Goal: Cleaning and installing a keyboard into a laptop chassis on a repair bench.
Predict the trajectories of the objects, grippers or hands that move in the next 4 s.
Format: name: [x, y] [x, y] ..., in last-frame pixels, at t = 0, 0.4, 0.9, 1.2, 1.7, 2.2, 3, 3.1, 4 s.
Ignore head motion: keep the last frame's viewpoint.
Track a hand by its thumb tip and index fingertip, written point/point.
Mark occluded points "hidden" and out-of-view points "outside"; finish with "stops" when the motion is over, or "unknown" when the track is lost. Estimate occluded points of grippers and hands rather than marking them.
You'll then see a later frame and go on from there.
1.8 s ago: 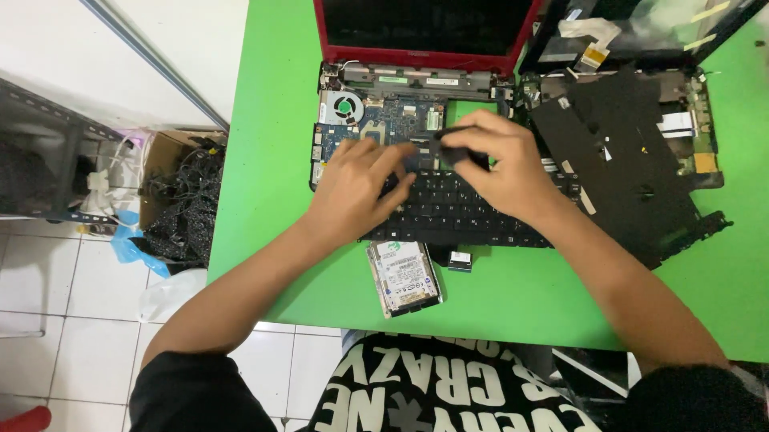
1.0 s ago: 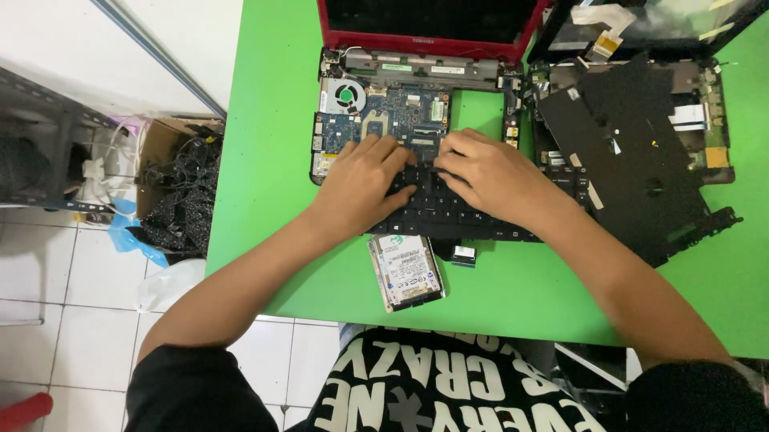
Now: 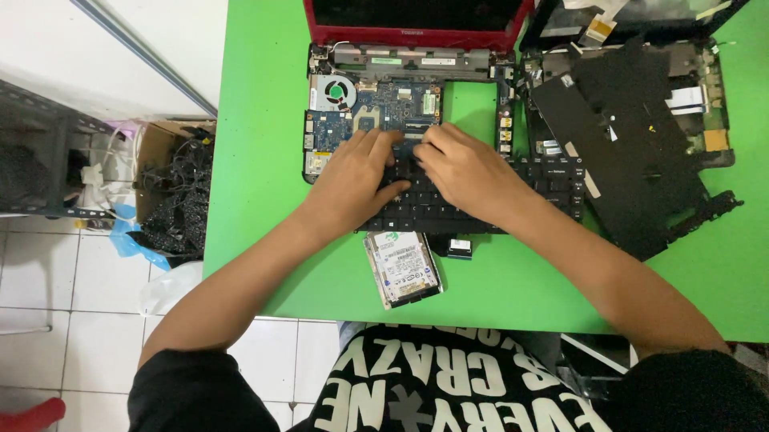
small black cleaning cloth: [417, 157] [426, 160] [430, 153] [431, 169] [422, 158] [423, 148] [416, 159] stops
left hand: [401, 186]/[400, 143] [403, 184]/[411, 182] [440, 233]/[454, 214] [440, 229]/[450, 219] [430, 223]/[441, 223] [429, 221]/[433, 211] [417, 237]/[410, 219] [418, 234]/[414, 218] [424, 231]/[419, 216]
right hand: [423, 160]/[424, 161] [433, 159]/[438, 160] [427, 156]/[432, 145] [415, 167]/[417, 158] [408, 161]/[418, 149] [414, 148]/[422, 139] [402, 160]/[408, 148] stops

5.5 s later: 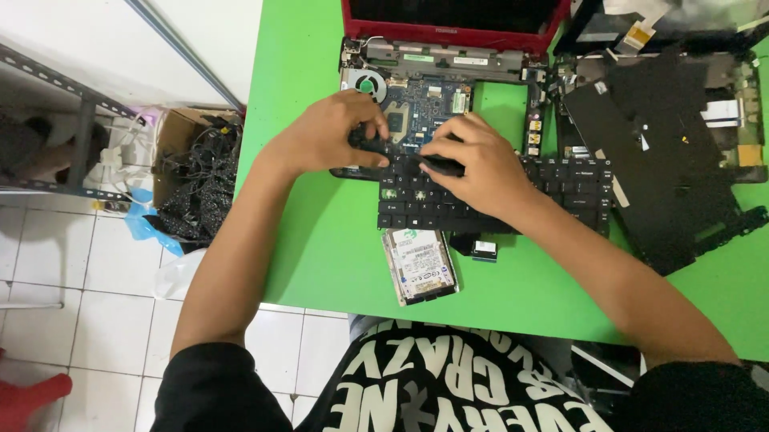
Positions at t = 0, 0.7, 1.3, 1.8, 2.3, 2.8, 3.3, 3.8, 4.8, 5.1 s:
small black cleaning cloth: [442, 166] [434, 157] [427, 142] [425, 165] [444, 134] [438, 149] [436, 152] [451, 142] [454, 133] [450, 145]
left hand: [381, 168]/[379, 135] [382, 163]/[384, 134] [383, 156]/[387, 144] [382, 157]/[386, 144] [394, 152]/[391, 132] [417, 132]/[419, 113] [417, 127]/[415, 122] [414, 125]/[413, 122] [419, 128]/[415, 120] [392, 146]/[386, 141]
right hand: [430, 165]/[425, 154] [427, 167]/[424, 154] [414, 151]/[398, 119] [414, 174]/[407, 155] [429, 145]/[427, 128] [434, 125]/[424, 124] [425, 134]/[412, 106] [424, 128]/[422, 113] [423, 130]/[423, 118] [432, 142]/[424, 141]

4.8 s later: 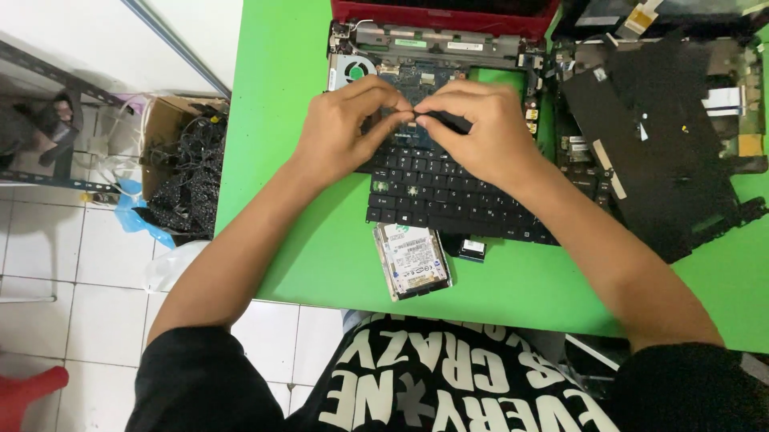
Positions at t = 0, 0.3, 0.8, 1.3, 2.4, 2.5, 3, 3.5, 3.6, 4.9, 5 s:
small black cleaning cloth: [448, 121] [445, 134] [424, 160] [419, 159] [411, 160] [410, 160] [399, 165] [403, 162] stops
left hand: [411, 116]/[407, 108] [384, 136]/[378, 131] [388, 149]/[383, 135] [385, 150]/[378, 136] [383, 165]/[380, 134] [382, 166]/[380, 134] [375, 175]/[386, 140] [375, 175]/[383, 139] [375, 175]/[385, 138] [376, 178]/[378, 134] [377, 179]/[377, 135]
right hand: [416, 119]/[416, 106] [426, 131]/[418, 130] [411, 157]/[414, 158] [404, 154]/[407, 156] [393, 151]/[396, 153] [392, 152]/[394, 154] [379, 159]/[377, 149] [385, 157]/[378, 150] [386, 157]/[383, 151] [392, 156]/[393, 158] [387, 162]/[388, 161]

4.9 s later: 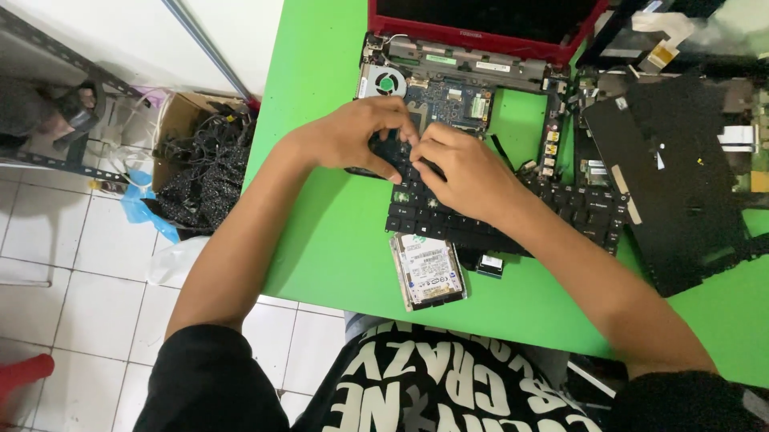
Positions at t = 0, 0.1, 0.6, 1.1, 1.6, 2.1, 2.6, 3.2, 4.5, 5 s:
left hand: [401, 186]/[406, 143] [402, 186]/[405, 144] [398, 174]/[403, 146] [397, 158]/[403, 153] [400, 159]/[406, 150] [400, 160]/[406, 150] [401, 161]/[406, 148] stops
right hand: [418, 166]/[419, 168] [413, 171]/[414, 170] [411, 172]/[413, 172] [405, 168]/[407, 169] [422, 172]/[425, 174] [427, 180]/[431, 182] [413, 170]/[414, 169] [424, 166]/[427, 173] [425, 171]/[422, 172] [407, 166]/[407, 167]

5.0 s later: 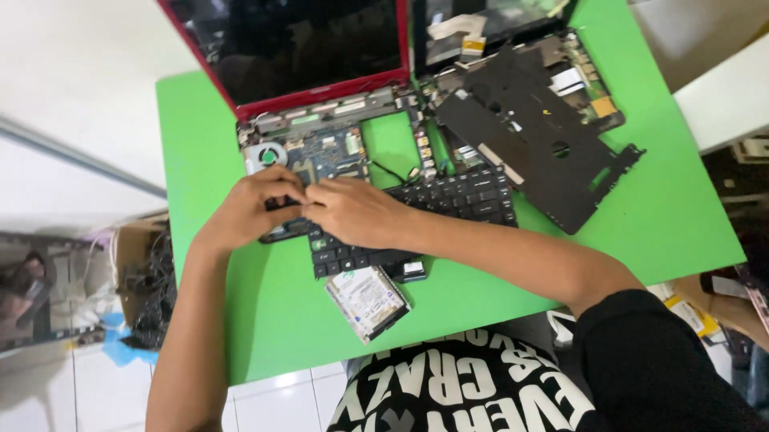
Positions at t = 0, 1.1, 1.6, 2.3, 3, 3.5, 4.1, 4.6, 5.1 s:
small black cleaning cloth: hidden [341, 224] [346, 211] [357, 212] [355, 209] [362, 218] [366, 216] [372, 220] [374, 208]
left hand: [308, 213]/[307, 201] [302, 214]/[303, 206] [304, 215]/[304, 206] [305, 217]/[309, 208] [306, 215]/[316, 204] [300, 218]/[316, 207] [332, 222]/[323, 206] stops
right hand: [315, 217]/[318, 217] [324, 222]/[330, 222] [328, 208]/[329, 207] [339, 212]/[337, 212] [335, 209]/[333, 207] [341, 220]/[342, 222] [352, 210]/[355, 208] [357, 221]/[357, 219] [355, 210]/[355, 202]

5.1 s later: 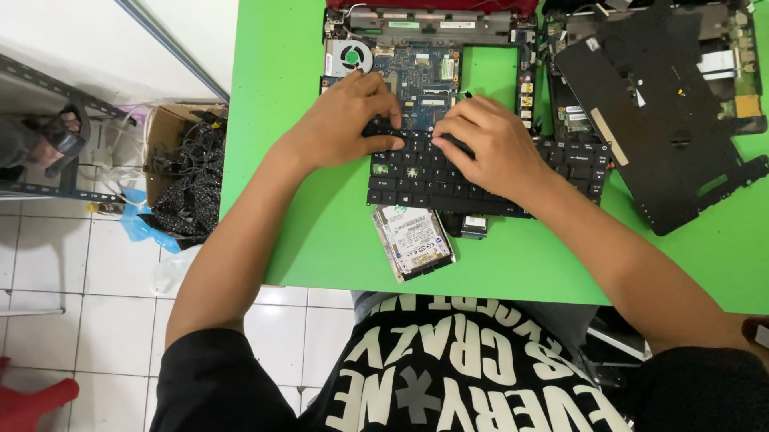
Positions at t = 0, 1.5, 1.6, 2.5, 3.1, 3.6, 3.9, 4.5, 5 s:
left hand: [400, 147]/[395, 127] [400, 147]/[395, 128] [400, 146]/[395, 128] [430, 160]/[438, 134] [430, 161]/[436, 135] [430, 161]/[435, 133] [427, 161]/[430, 132] stops
right hand: [435, 141]/[437, 132] [430, 142]/[432, 135] [446, 147]/[443, 139] [456, 143]/[461, 143] [456, 150]/[454, 145] [453, 144]/[457, 140] [443, 144]/[445, 143] [444, 153]/[445, 147] [440, 155]/[441, 151]

